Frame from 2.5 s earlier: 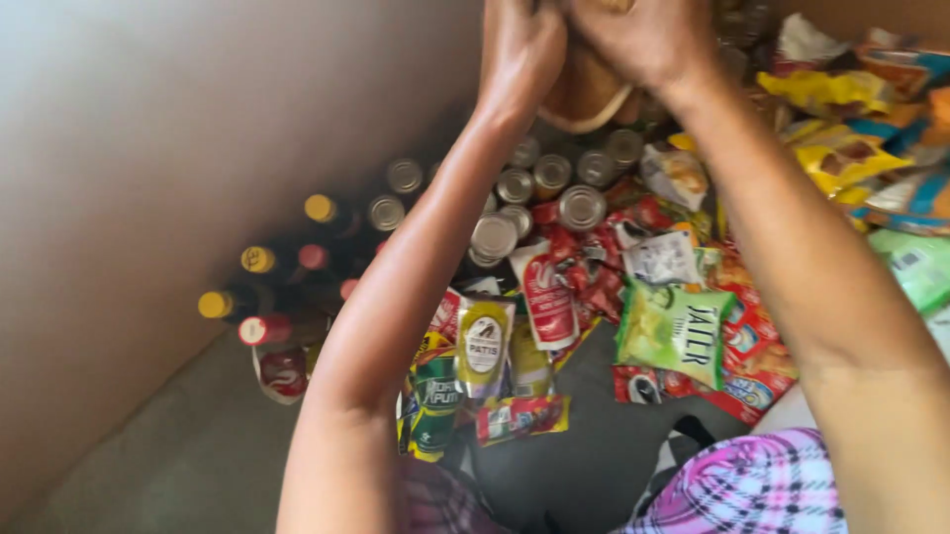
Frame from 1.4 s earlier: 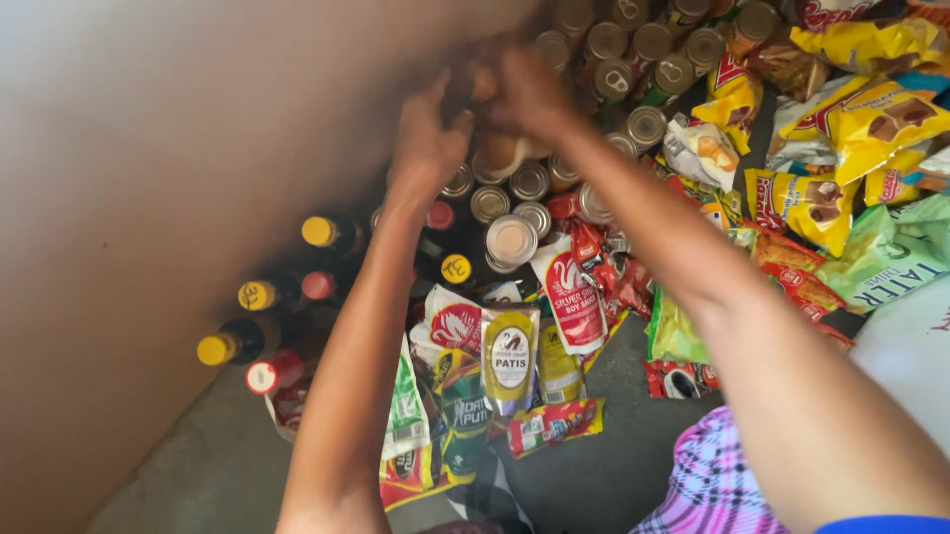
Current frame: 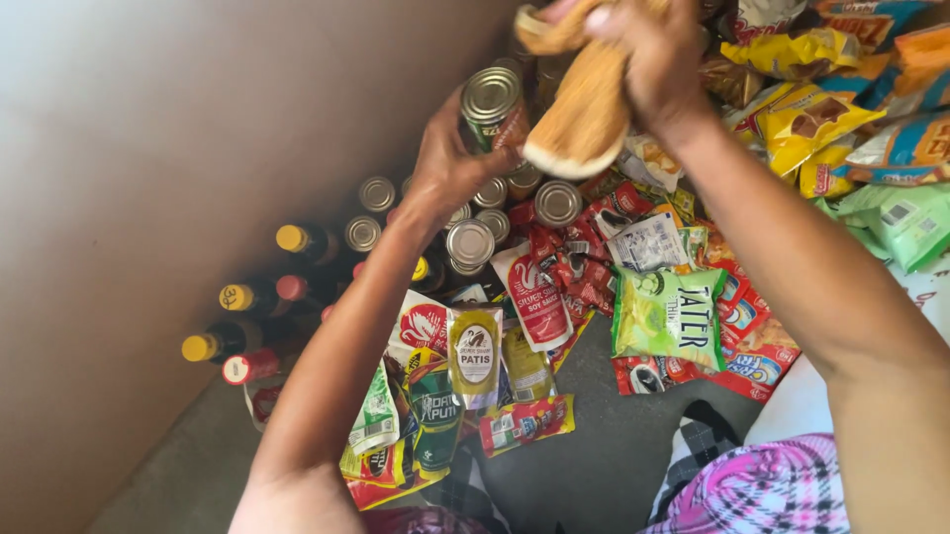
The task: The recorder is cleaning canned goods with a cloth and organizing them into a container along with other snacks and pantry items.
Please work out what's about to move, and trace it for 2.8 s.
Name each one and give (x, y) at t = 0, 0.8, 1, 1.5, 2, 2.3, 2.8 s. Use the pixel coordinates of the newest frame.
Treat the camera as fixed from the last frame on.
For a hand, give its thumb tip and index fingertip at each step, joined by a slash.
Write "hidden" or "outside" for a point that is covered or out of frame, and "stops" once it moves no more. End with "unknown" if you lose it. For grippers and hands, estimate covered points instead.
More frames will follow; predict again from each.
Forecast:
orange cloth with white trim: (582, 101) (520, 166) (512, 163) (543, 107) (557, 131) (586, 111) (604, 92)
green Fresca tuna can: (494, 110) (478, 101) (473, 105) (476, 71) (509, 89) (533, 92) (527, 81)
left hand: (526, 149)/(506, 92) (518, 113)/(477, 75) (517, 113)/(469, 77) (503, 98)/(442, 64) (546, 115)/(503, 68) (557, 138)/(539, 70) (547, 136)/(524, 67)
right hand: (592, 32)/(577, 23) (511, 98)/(491, 61) (500, 112)/(476, 65) (573, 32)/(528, 33) (552, 24)/(520, 36) outside/(600, 11) outside/(587, 6)

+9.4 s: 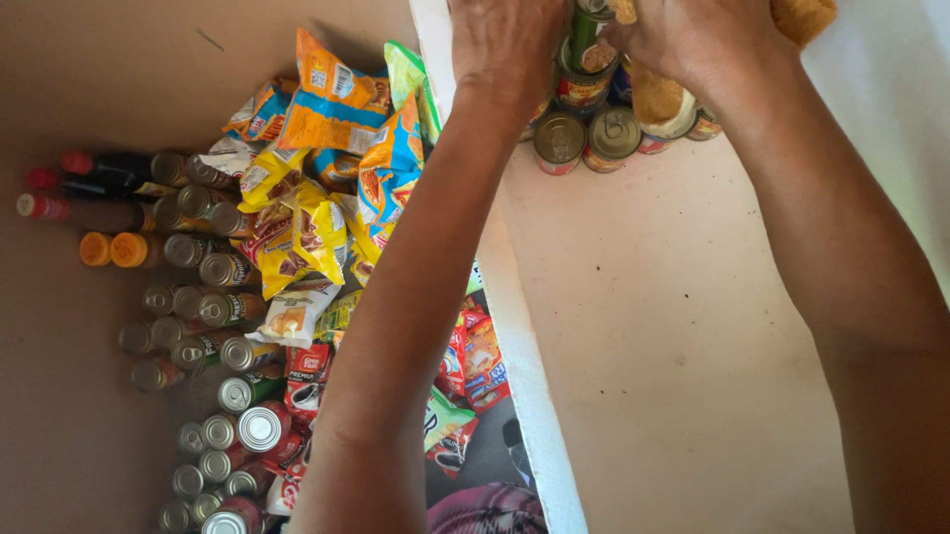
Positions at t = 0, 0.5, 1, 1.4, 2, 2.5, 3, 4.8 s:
orange cloth with white trim: hidden (654, 158) (619, 182) (601, 185) (800, 146) (882, 129) (868, 139) (822, 98)
green Fresca tuna can: (591, 36) (602, 31) (613, 27) stops
small can with dark pull-tab lid: (612, 139) (612, 139) (645, 126) (669, 116) (704, 101) (820, 41) (807, 68) hidden
left hand: (527, 28)/(543, 14) (559, 93)/(570, 26) (552, 161)/(574, 20) (549, 158)/(577, 18) (594, 132)/(617, 63) (752, 75)/(790, 44) (744, 119)/(760, 91) (730, 36)/outside

